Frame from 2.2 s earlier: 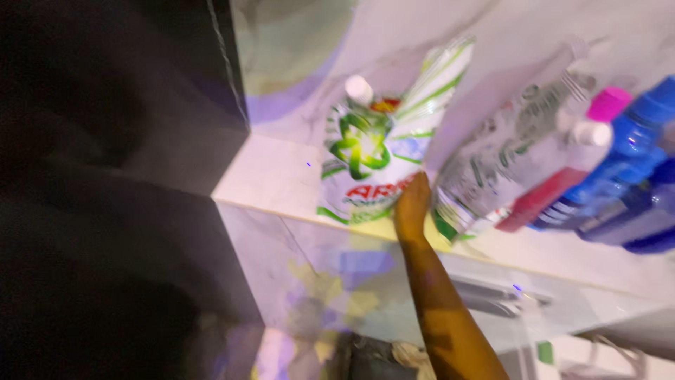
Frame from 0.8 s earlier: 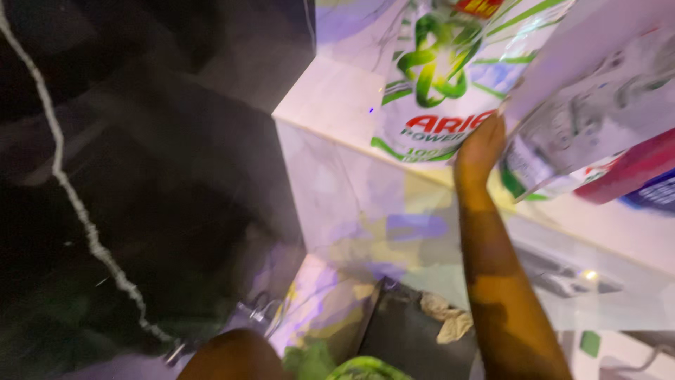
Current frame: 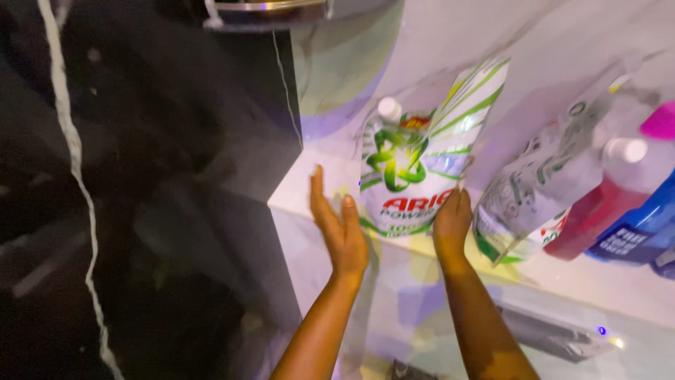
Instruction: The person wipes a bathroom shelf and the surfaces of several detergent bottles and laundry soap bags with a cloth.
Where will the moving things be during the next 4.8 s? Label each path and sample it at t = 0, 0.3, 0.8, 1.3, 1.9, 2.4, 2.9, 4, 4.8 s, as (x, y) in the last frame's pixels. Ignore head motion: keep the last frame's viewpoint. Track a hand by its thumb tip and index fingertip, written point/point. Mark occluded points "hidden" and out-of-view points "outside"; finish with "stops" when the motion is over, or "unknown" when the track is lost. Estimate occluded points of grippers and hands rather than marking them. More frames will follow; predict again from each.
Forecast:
white and green Ariel detergent pouch: (416, 167) (425, 169) (426, 150) (435, 170) (440, 168) (473, 165) stops
beige wiping cloth: hidden (480, 179) (438, 164) (483, 187) (445, 235) (418, 233) (369, 189) (347, 152) (350, 188)
left hand: (349, 198)/(319, 170) (379, 194)/(365, 167) (382, 201)/(380, 183) (412, 220)/(383, 169) (439, 212)/(390, 172) (428, 238)/(411, 183) (365, 193)/(350, 170) (339, 157)/(324, 140) (343, 197)/(328, 179)
right hand: (456, 191)/(447, 191) (471, 195)/(469, 181) (395, 204)/(425, 164) (447, 195)/(477, 174) (436, 259)/(446, 229) (426, 274)/(416, 237) (377, 223)/(376, 195) (350, 177)/(345, 159) (353, 219)/(352, 199)

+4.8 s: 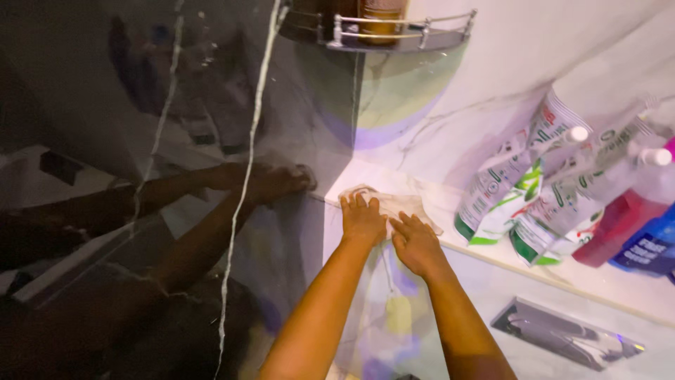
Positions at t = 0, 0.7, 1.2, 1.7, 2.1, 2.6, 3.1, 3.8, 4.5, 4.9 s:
beige wiping cloth: (392, 209) (407, 200) (405, 200) (410, 219) (403, 209) (403, 194) (403, 194) (395, 214) (389, 180) (390, 183)
left hand: (385, 217)/(370, 200) (406, 205)/(398, 187) (405, 210)/(396, 192) (406, 239)/(396, 214) (402, 219)/(392, 201) (401, 198)/(392, 184) (400, 205)/(388, 188) (396, 226)/(376, 206) (384, 182)/(364, 164) (387, 181)/(367, 166)
right hand: (396, 236)/(393, 219) (407, 212)/(416, 191) (406, 220)/(414, 199) (414, 247)/(417, 223) (406, 226)/(409, 213) (405, 207)/(405, 192) (404, 211)/(406, 197) (398, 236)/(401, 218) (392, 199)/(390, 186) (394, 196)/(391, 183)

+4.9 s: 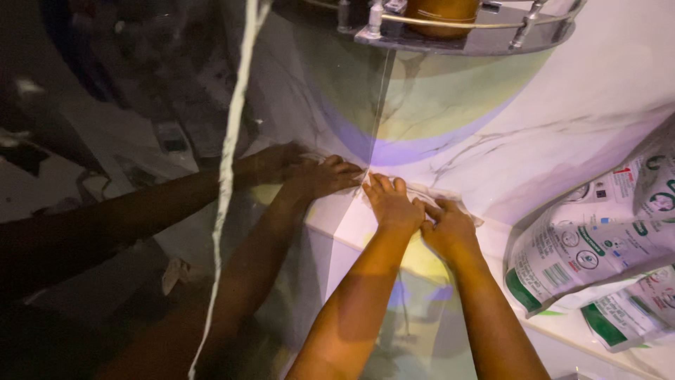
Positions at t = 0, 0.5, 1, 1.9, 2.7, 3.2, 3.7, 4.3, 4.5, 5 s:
beige wiping cloth: (422, 204) (436, 230) (454, 266) (443, 237) (450, 256) (581, 363) outside outside outside outside
left hand: (418, 201)/(393, 179) (431, 236)/(406, 203) (444, 275)/(431, 239) (440, 242)/(429, 213) (446, 273)/(436, 238) outside/(584, 365) outside outside/(641, 357) outside/(642, 362) outside
right hand: (426, 221)/(422, 204) (442, 262)/(437, 239) (467, 307)/(465, 283) (442, 252)/(450, 230) (456, 299)/(465, 270) outside/(606, 377) outside outside outside outside

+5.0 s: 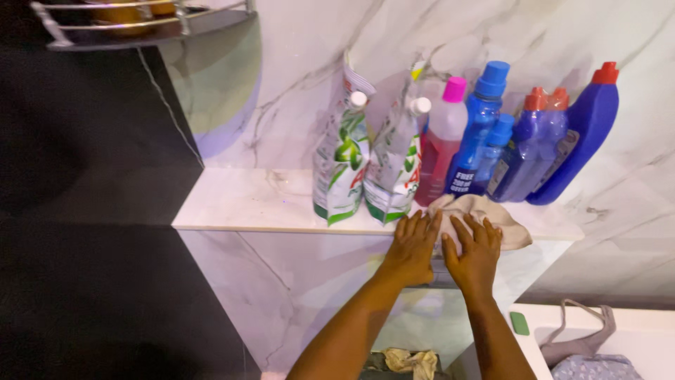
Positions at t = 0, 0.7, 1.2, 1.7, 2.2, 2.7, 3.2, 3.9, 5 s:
beige wiping cloth: (472, 220) (332, 217) (274, 202) (272, 190) (273, 190) (273, 190) (282, 203) (282, 189) (285, 203)
left hand: (429, 262)/(435, 211) (294, 213)/(294, 203) (281, 214)/(240, 202) (268, 193)/(241, 180) (271, 185)/(244, 169) (274, 193)/(246, 174) (283, 207)/(251, 187) (283, 189)/(251, 171) (281, 206)/(248, 191)
right hand: (446, 236)/(454, 218) (325, 271)/(323, 240) (299, 213)/(287, 193) (281, 206)/(280, 187) (280, 198)/(274, 177) (282, 204)/(277, 182) (292, 224)/(285, 196) (292, 203)/(284, 182) (296, 217)/(303, 191)

